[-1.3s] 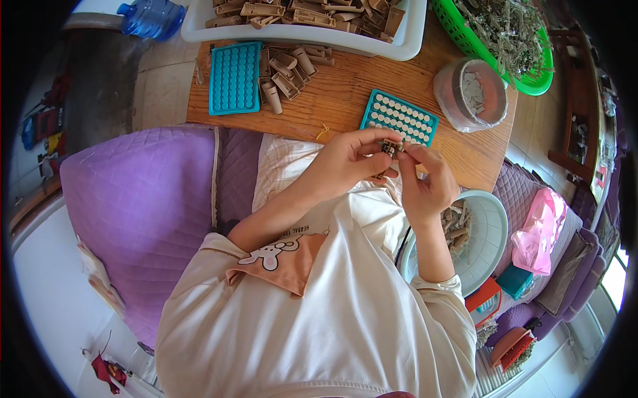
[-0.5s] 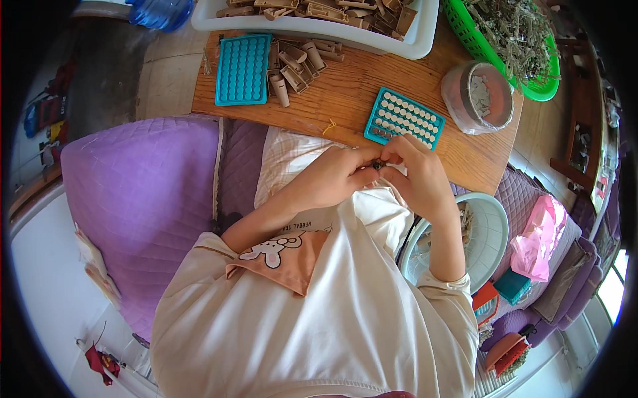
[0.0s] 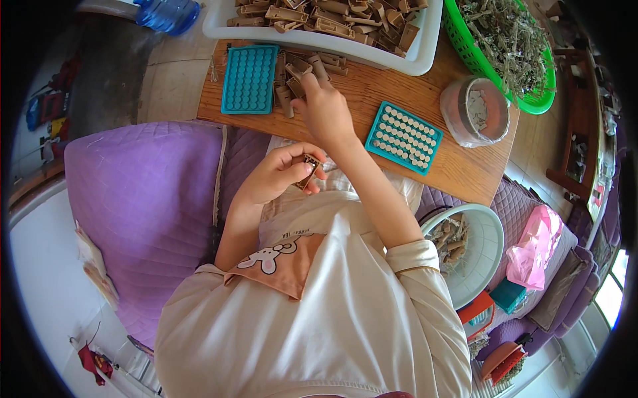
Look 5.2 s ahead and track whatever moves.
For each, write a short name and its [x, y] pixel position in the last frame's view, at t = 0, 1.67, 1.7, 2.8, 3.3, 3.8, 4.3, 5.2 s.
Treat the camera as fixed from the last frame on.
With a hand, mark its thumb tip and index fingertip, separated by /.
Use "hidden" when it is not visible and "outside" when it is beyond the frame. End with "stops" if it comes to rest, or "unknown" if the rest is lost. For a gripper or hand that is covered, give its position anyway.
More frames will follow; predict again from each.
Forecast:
brown plastic cork-shaped shell half: [307, 171] [374, 133] [375, 133] [344, 124] [378, 148] [375, 145] [383, 153] [382, 155]
brown plastic shell cover half: [297, 88] [386, 135] [387, 135] [349, 125] [381, 147] [378, 146] [385, 153] [384, 155]
LED wire string with small circuit board: [309, 167] [358, 106] [359, 107] hidden [363, 187] [359, 189] [365, 198] [364, 200]
left hand: [311, 168]/[323, 161] [380, 150]/[380, 116] [381, 150]/[381, 117] [335, 110]/[365, 113] [367, 134]/[384, 126] [363, 129]/[383, 127] [366, 133]/[393, 137] [364, 135]/[395, 138]
right hand: [302, 103]/[311, 89] [379, 157]/[393, 144] [379, 156]/[392, 144] [489, 115]/[492, 107] [473, 99]/[475, 90] [487, 107]/[486, 105] [498, 143]/[499, 142] [496, 143]/[500, 134]

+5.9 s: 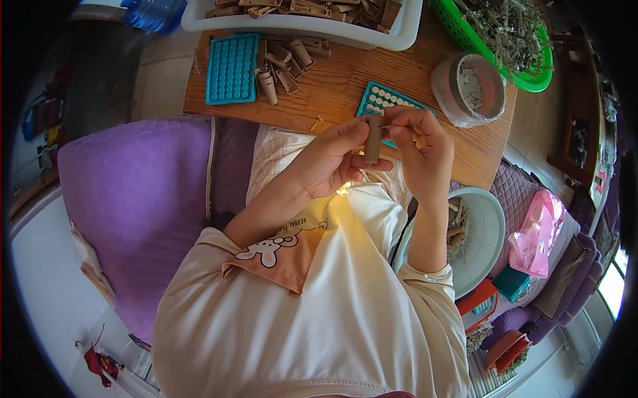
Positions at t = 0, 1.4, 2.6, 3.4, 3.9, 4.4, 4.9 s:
brown plastic cork-shaped shell half: [374, 139] [382, 143] [402, 185] hidden hidden hidden hidden
brown plastic shell cover half: [376, 139] [384, 143] [405, 185] hidden hidden hidden hidden
LED wire string with small circuit board: [345, 187] hidden [385, 129] hidden hidden hidden hidden
brown plastic cork-shaped shell half: hidden hidden hidden hidden hidden [308, 21] [366, 66]
left hand: [359, 119]/[381, 123] [379, 128]/[395, 129] [414, 202]/[420, 166] [300, 22]/[300, 9] [306, 18]/[295, 14] [325, 23]/[308, 19] [375, 73]/[373, 35]
right hand: [392, 127]/[397, 123] [397, 134]/[399, 131] [396, 193]/[381, 184] [504, 104]/[507, 90] [524, 14]/[527, 12] [547, 21]/[541, 13] [461, 63]/[463, 53]

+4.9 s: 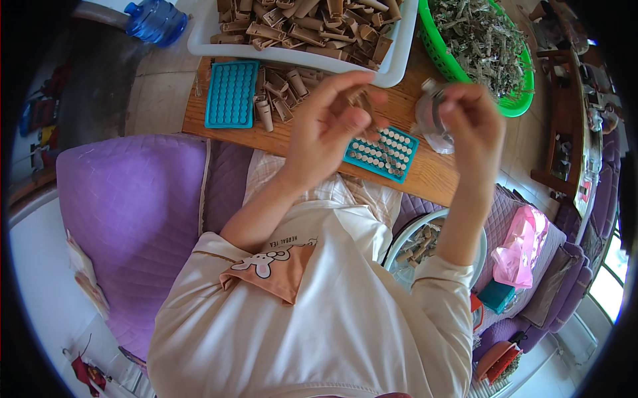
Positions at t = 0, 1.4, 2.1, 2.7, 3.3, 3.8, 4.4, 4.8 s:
brown plastic cork-shaped shell half: [363, 107] [381, 152] [375, 142] [361, 138] [375, 164] [371, 171] stops
LED wire string with small circuit board: [435, 104] [386, 166] [379, 144] [362, 136] [374, 166] stops
left hand: [370, 114]/[371, 79] [384, 192]/[391, 128] [375, 146]/[384, 115] [354, 130]/[370, 120] [379, 172]/[384, 158] [376, 165]/[383, 160] unknown
right hand: [446, 103]/[448, 93] [388, 174]/[399, 167] [389, 169]/[398, 152] [378, 161]/[391, 130] [371, 177]/[379, 156] [417, 153]/[423, 145] [418, 153]/[418, 146] [384, 175]/[393, 172]

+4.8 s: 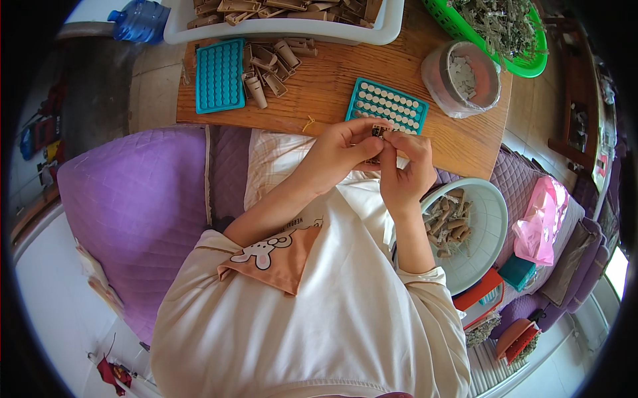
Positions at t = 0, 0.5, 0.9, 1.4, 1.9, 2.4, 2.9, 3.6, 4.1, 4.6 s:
brown plastic cork-shaped shell half: [377, 141] [381, 147] [380, 152] [385, 153] [378, 152] [376, 146] [376, 147] [340, 163] [264, 139] [257, 131]
LED wire string with small circuit board: [377, 134] [382, 142] [381, 146] [387, 148] [380, 146] [377, 139] [376, 143] [340, 160] [264, 135] [256, 125]
left hand: [379, 140]/[389, 128] [384, 146]/[394, 139] [383, 149]/[395, 147] [387, 153]/[396, 148] [382, 148]/[393, 145] [378, 140]/[389, 140] [379, 151]/[388, 139] [345, 149]/[355, 148] [259, 128]/[273, 122] [255, 124]/[264, 108]
right hand: [388, 144]/[397, 140] [392, 151]/[399, 146] [411, 144]/[418, 139] [421, 130]/[425, 123] [408, 151]/[413, 144] [421, 136]/[427, 124] [389, 147]/[395, 140] [356, 150]/[353, 145] [305, 101]/[289, 87] [301, 96]/[293, 83]

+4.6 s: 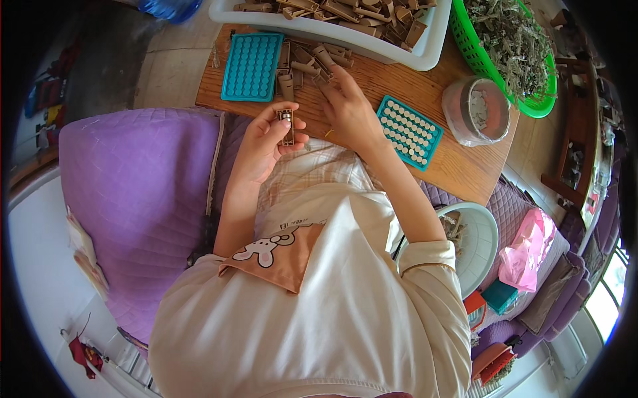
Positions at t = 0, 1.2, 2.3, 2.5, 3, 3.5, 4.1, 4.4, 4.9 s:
brown plastic cork-shaped shell half: [285, 127] [364, 120] [381, 131] [361, 120] [349, 111] [362, 120] [373, 136] [376, 144] [372, 155]
LED wire string with small circuit board: [285, 121] [367, 125] hidden hidden hidden hidden [377, 174] hidden hidden
brown plastic shell cover half: [324, 80] [390, 133] [388, 132] [366, 120] [352, 111] [365, 120] [376, 136] [378, 145] [374, 155]
left hand: [285, 120]/[295, 106] [365, 129]/[368, 103] [392, 145]/[399, 132] [360, 117]/[378, 120] [349, 111]/[359, 98] [350, 106]/[369, 101] [358, 116]/[383, 124] [367, 124]/[390, 131] [370, 140]/[381, 144]
right hand: [331, 102]/[326, 88] [381, 150]/[393, 128] [374, 157]/[380, 143] [468, 124]/[469, 115] [470, 95]/[470, 91] [494, 106]/[491, 102] [423, 122]/[420, 116] [399, 132]/[401, 127] [389, 146]/[389, 142]

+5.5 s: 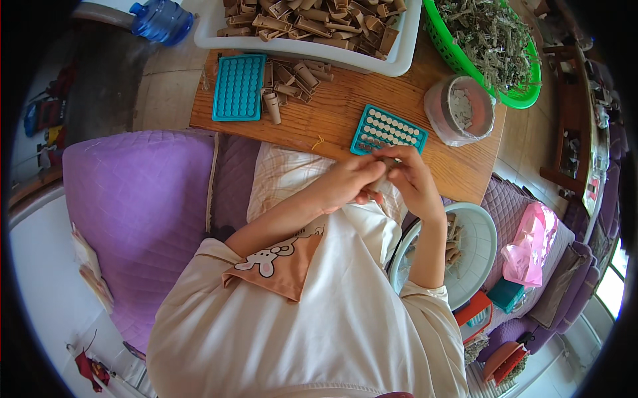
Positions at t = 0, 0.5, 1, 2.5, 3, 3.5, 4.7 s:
brown plastic cork-shaped shell half: hidden hidden outside [364, 115] [385, 134] [370, 122] [350, 126]
LED wire string with small circuit board: hidden hidden hidden [386, 131] [396, 146] [371, 120] [350, 124]
left hand: [381, 162]/[392, 167] outside outside [365, 126]/[364, 91] [384, 165]/[382, 109] [364, 119]/[377, 92] [339, 116]/[355, 107]
right hand: [390, 169]/[387, 157] [455, 233]/[456, 231] [503, 109]/[505, 102] [390, 140]/[398, 131] [393, 152]/[407, 152] [375, 145]/[379, 128] [419, 162]/[424, 148]

